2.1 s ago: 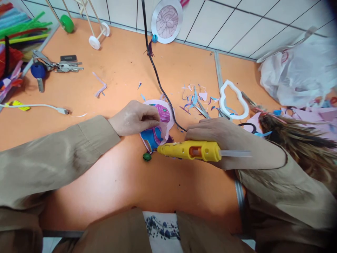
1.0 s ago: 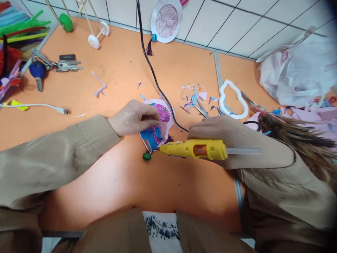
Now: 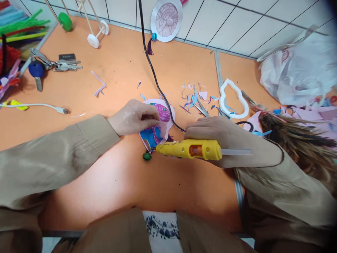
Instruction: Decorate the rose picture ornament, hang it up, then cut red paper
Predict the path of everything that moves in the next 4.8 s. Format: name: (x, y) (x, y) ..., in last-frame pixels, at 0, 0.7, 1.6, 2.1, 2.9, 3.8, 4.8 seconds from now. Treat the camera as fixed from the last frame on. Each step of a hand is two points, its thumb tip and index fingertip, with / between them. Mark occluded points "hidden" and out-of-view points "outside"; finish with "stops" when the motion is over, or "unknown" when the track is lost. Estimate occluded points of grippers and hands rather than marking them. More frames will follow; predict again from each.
pink-framed rose picture ornament with tassel: (157, 126) hidden (158, 125) (156, 125) (157, 124) (158, 135) (153, 102)
yellow hot glue gun: (191, 149) (244, 117) (179, 99) (195, 95) stops
right hand: (193, 147)/(193, 148) (209, 123)/(212, 120) (189, 102)/(179, 90) (167, 145)/(160, 148) (176, 128)/(171, 127) (182, 121)/(177, 119) (180, 119)/(179, 120)

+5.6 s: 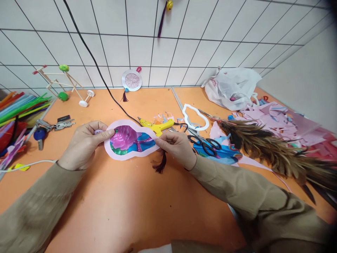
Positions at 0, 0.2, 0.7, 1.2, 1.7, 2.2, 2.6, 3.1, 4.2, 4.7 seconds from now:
pink-framed rose picture ornament with tassel: (130, 140) (129, 140) (133, 134) (135, 135) (134, 134) (137, 133) (146, 151) (151, 160) (150, 175) (145, 172)
left hand: (119, 131)/(108, 133) (119, 130)/(108, 133) (114, 127)/(113, 129) (130, 134)/(135, 139) (125, 130)/(136, 138) (134, 138)/(143, 146) (143, 149)/(145, 162) (135, 175)/(137, 182) (130, 162)/(124, 170) (131, 171)/(131, 167)
right hand: (154, 139)/(158, 147) (155, 140)/(157, 149) (155, 138)/(158, 146) (152, 137)/(161, 145) (150, 143)/(159, 149) (150, 140)/(157, 150) (153, 140)/(155, 144) (170, 130)/(159, 136) (147, 165)/(160, 164) (147, 164)/(157, 166)

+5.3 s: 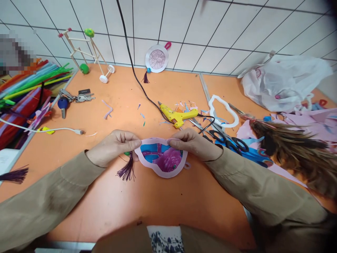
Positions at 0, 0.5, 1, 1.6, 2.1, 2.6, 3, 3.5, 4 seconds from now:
yellow hot glue gun: (177, 117) (177, 117) (177, 117) (177, 117) (177, 117) (177, 117) (172, 116) (203, 98) (183, 128)
left hand: (147, 143)/(142, 154) (148, 147)/(142, 154) (146, 145)/(140, 150) (144, 145)/(142, 139) (146, 147)/(146, 138) (148, 146)/(146, 146) stops
right hand: (167, 144)/(172, 157) (165, 145)/(173, 156) (167, 138)/(176, 147) (168, 144)/(166, 144) (163, 142)/(159, 142) (175, 132)/(168, 131) (179, 120)/(170, 110) (198, 101)/(195, 84) (175, 137)/(187, 132)

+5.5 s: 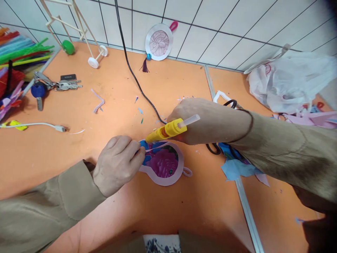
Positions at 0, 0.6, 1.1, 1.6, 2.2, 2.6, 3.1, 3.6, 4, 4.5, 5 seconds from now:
yellow hot glue gun: (166, 131) (163, 133) (172, 132) (173, 126) (177, 132) (169, 132) (168, 132) (183, 121) (172, 111) (175, 112) (175, 112)
left hand: (142, 150)/(141, 154) (143, 150)/(142, 152) (140, 149)/(141, 152) (142, 150)/(142, 152) (142, 149)/(140, 153) (142, 150)/(141, 152) (143, 150)/(142, 152) (140, 149)/(140, 154) (141, 149)/(143, 147) (146, 150)/(144, 139) (143, 149)/(144, 142)
right hand: (169, 134)/(179, 133) (170, 134)/(177, 135) (177, 132)/(183, 134) (170, 131)/(182, 132) (182, 133)/(190, 134) (173, 132)/(183, 135) (172, 131)/(180, 135) (179, 127)/(189, 128) (186, 110)/(166, 98) (168, 146)/(152, 143) (163, 154)/(150, 151)

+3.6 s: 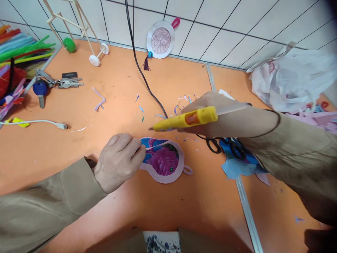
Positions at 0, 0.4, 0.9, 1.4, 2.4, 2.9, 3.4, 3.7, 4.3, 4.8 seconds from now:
pink-framed rose picture ornament with tassel: (161, 160) (161, 160) (161, 158) (160, 157) (159, 157) (161, 158) (159, 161) (163, 173) (183, 203) (198, 194)
yellow hot glue gun: (185, 119) (174, 109) (177, 111) stops
left hand: (141, 147)/(141, 153) (142, 148)/(145, 146) (147, 149)/(146, 138) (144, 148)/(146, 141) (141, 145)/(143, 140) (142, 146)/(144, 140) (139, 136)/(140, 125) (164, 161)/(147, 164) (175, 191)/(148, 190) (172, 196)/(153, 190)
right hand: (181, 126)/(191, 127) (188, 109)/(168, 96) (169, 145)/(154, 141) (165, 153)/(151, 150) (162, 150)/(148, 145) (174, 136)/(165, 138) (169, 143)/(174, 147) (173, 163)/(178, 156) (188, 189)/(186, 180) (207, 174)/(192, 150)

